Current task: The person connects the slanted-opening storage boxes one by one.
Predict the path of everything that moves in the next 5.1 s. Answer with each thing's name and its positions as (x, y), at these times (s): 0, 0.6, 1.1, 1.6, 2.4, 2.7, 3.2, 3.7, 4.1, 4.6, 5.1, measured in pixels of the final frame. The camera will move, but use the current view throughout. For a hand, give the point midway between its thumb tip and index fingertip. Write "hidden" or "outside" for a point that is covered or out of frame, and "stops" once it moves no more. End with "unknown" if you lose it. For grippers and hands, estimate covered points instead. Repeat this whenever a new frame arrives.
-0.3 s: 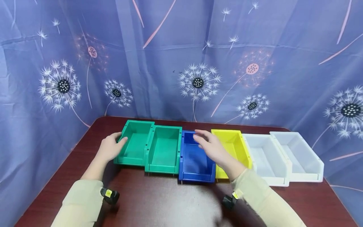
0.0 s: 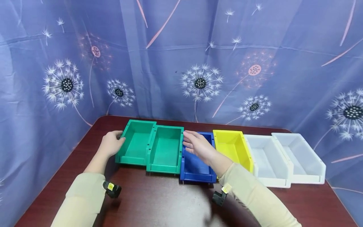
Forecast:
green storage box: (136, 143) (130, 143) (125, 144) (125, 144) (124, 145) stops
green storage box: (166, 149) (160, 149) (156, 151) (160, 143) (161, 143) stops
left hand: (124, 133) (118, 135) (114, 135) (114, 136) (115, 138) stops
right hand: (186, 132) (180, 132) (172, 138) (177, 131) (179, 132) (179, 133) (179, 132) (179, 130) stops

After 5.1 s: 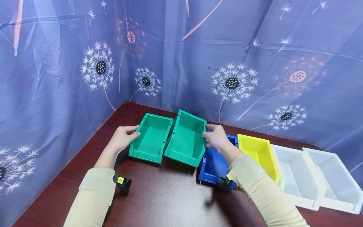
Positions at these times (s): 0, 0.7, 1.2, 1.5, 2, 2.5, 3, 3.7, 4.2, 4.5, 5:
right hand: (207, 128) (206, 129) (206, 128) (206, 124) (189, 121) (181, 124) (174, 123) (174, 124) unknown

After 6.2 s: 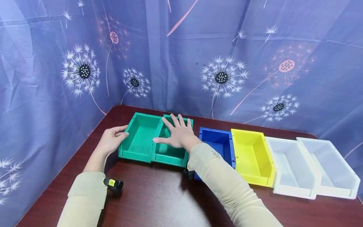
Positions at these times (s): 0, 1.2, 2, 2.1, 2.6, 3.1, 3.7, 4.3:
green storage box: (141, 137) (140, 138) (140, 139) (140, 139) (139, 139) (138, 140) (132, 140) (131, 139)
green storage box: hidden (172, 144) (173, 144) (173, 144) (173, 145) (171, 147) (166, 146) (165, 145)
blue storage box: (216, 154) (216, 154) (216, 154) (216, 154) (216, 154) (207, 156) (199, 152) (198, 149)
left hand: (129, 130) (128, 129) (161, 132) (162, 132) (161, 133) (158, 135) (153, 133) (150, 133)

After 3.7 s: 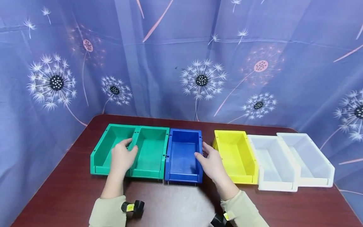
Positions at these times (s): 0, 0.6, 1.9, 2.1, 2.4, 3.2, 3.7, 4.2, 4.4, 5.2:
blue storage box: (184, 156) (183, 154) (186, 148) (186, 147) (185, 147) (183, 146) (186, 150) (187, 151) stops
right hand: (200, 146) (199, 147) (203, 141) (204, 141) (203, 141) (181, 137) (173, 139) unknown

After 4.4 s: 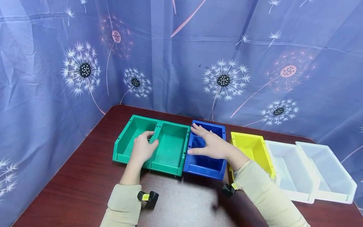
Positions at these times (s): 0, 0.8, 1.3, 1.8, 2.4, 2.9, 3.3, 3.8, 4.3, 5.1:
green storage box: (170, 148) (171, 148) (171, 148) (171, 147) (171, 147) (171, 148) (173, 148) (173, 148) (172, 147) (162, 142)
blue storage box: (206, 150) (205, 152) (204, 154) (204, 154) (204, 154) (205, 155) (205, 155) (206, 155) (206, 156) (195, 149)
left hand: (158, 135) (158, 135) (158, 135) (158, 135) (158, 135) (158, 136) (168, 133) (190, 143) (192, 145) (179, 139)
right hand: (191, 138) (190, 142) (190, 144) (190, 144) (189, 144) (189, 146) (190, 146) (206, 147) (242, 145) (252, 145)

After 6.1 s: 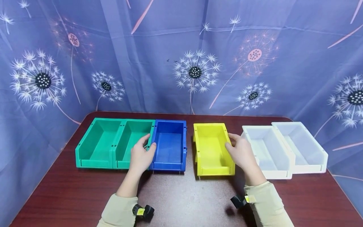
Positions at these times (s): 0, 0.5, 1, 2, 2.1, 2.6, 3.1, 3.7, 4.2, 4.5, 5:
green storage box: (99, 143) (101, 145) (103, 146) (107, 147) stops
green storage box: (134, 144) (136, 146) (138, 147) (143, 147) stops
blue storage box: (169, 146) (172, 146) (175, 147) (179, 148) stops
yellow storage box: (214, 149) (212, 142) (213, 141) (216, 142) (217, 142) (218, 142) (217, 143) (215, 147) stops
left hand: (154, 138) (157, 139) (159, 140) (164, 142) stops
right hand: (230, 137) (231, 133) (231, 133) (224, 132) (220, 133) (203, 142) (200, 146) (198, 149) (198, 149) stops

